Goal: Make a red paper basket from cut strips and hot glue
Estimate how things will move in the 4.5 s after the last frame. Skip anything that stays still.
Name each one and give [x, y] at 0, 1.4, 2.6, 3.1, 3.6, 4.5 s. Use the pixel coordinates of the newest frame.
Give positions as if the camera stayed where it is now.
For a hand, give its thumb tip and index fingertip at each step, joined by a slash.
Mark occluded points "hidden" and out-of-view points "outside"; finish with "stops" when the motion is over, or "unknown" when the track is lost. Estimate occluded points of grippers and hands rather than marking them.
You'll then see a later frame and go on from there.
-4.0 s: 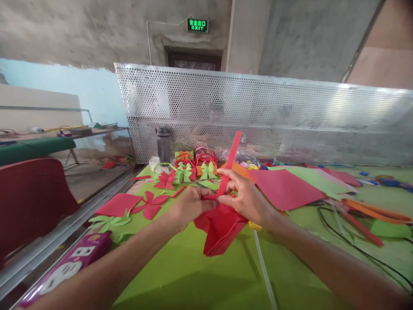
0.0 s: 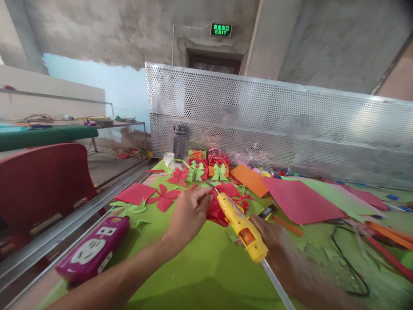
red paper basket with strip handle: [219, 207] [219, 206] [218, 209] [218, 199] [214, 193] [222, 210]
yellow hot glue gun: [243, 228] [243, 231] [244, 229] [275, 212] [287, 235] [279, 246]
left hand: [212, 195]/[218, 202] [212, 194]/[219, 199] [211, 195]/[218, 203] [211, 192]/[215, 191] [206, 188]/[208, 185] [219, 200]/[228, 198]
right hand: [245, 240]/[250, 245] [244, 242]/[250, 247] [245, 240]/[251, 245] [284, 229]/[279, 204] [296, 249]/[293, 224] [254, 179]/[243, 190]

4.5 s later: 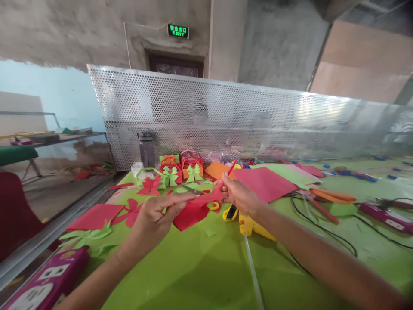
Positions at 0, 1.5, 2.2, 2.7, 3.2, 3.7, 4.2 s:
red paper basket with strip handle: [193, 211] [198, 244] [200, 270] [203, 267] [204, 264] [201, 268] [204, 270]
left hand: [185, 202]/[195, 198] [196, 227]/[198, 239] [200, 237]/[202, 242] [200, 233]/[202, 237] [202, 236]/[202, 241] [204, 233]/[205, 238] [206, 235]/[207, 241]
right hand: [220, 175]/[214, 187] [201, 190]/[191, 186] [207, 201]/[197, 207] [218, 209]/[225, 215] [206, 216]/[211, 217] [207, 203]/[203, 212] [212, 210]/[205, 222]

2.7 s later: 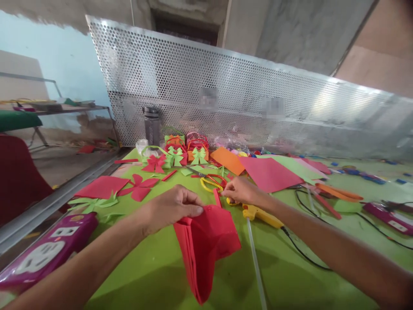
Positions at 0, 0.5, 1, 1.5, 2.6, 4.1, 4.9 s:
red paper basket with strip handle: [205, 243] [205, 241] [206, 244] [209, 246] [213, 249] [209, 226] [209, 226]
left hand: [206, 213]/[208, 217] [208, 216]/[207, 220] [210, 213]/[211, 218] [212, 215]/[212, 220] [215, 221]/[214, 227] [212, 206]/[204, 215] [211, 202]/[205, 208]
right hand: [222, 193]/[228, 199] [209, 198]/[213, 200] [215, 184]/[210, 193] [220, 192]/[211, 202] [218, 195]/[210, 209] [215, 189]/[213, 191] [212, 197]/[216, 203]

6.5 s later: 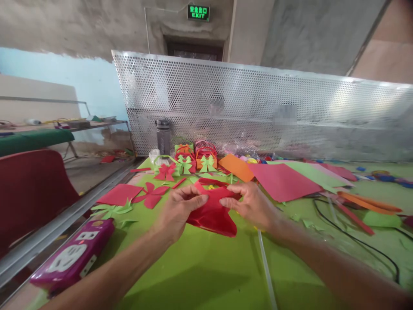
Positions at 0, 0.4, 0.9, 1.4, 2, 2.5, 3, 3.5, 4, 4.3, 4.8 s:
red paper basket with strip handle: [212, 212] [215, 218] [217, 221] [213, 208] [215, 210] [215, 215] [212, 216] [213, 218] stops
right hand: [220, 200]/[232, 208] [218, 199]/[239, 207] [217, 201]/[217, 205] [233, 190]/[230, 174] [225, 196]/[229, 196] [222, 198]/[221, 202] [226, 203]/[211, 192] [220, 199]/[212, 195] [219, 197]/[215, 203] [219, 195]/[227, 208] [218, 195]/[224, 210]

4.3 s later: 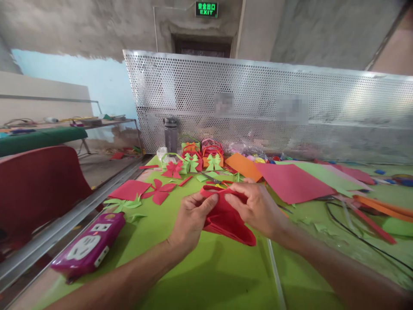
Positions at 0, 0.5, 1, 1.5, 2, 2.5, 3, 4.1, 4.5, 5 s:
red paper basket with strip handle: [225, 219] [223, 218] [226, 221] [223, 222] [221, 221] [220, 223] [217, 225] [221, 206] [222, 205] [226, 207]
left hand: [223, 199]/[223, 196] [221, 197]/[224, 197] [223, 199]/[227, 200] [223, 198]/[226, 202] [222, 201]/[223, 208] stops
right hand: [227, 194]/[235, 207] [226, 194]/[232, 209] [223, 193]/[228, 204] [226, 195]/[230, 210] [230, 200]/[223, 202] [228, 204]/[223, 201] [223, 207]/[221, 203] [233, 195]/[236, 196] [236, 192]/[243, 198] [232, 194]/[238, 201]

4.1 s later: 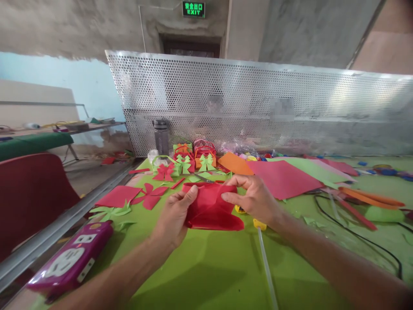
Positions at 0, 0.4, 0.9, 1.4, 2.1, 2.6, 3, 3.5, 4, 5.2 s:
red paper basket with strip handle: [212, 208] [212, 207] [217, 208] [210, 210] [215, 210] [215, 221] [217, 222] [217, 220] [214, 219] [218, 220]
right hand: [224, 195]/[226, 196] [227, 192]/[233, 198] [223, 194]/[229, 201] [219, 197]/[219, 173] [219, 197]/[216, 185] [218, 200]/[216, 196] [221, 200]/[217, 201] [221, 200]/[217, 204] [224, 199]/[219, 202] [229, 195]/[220, 197]

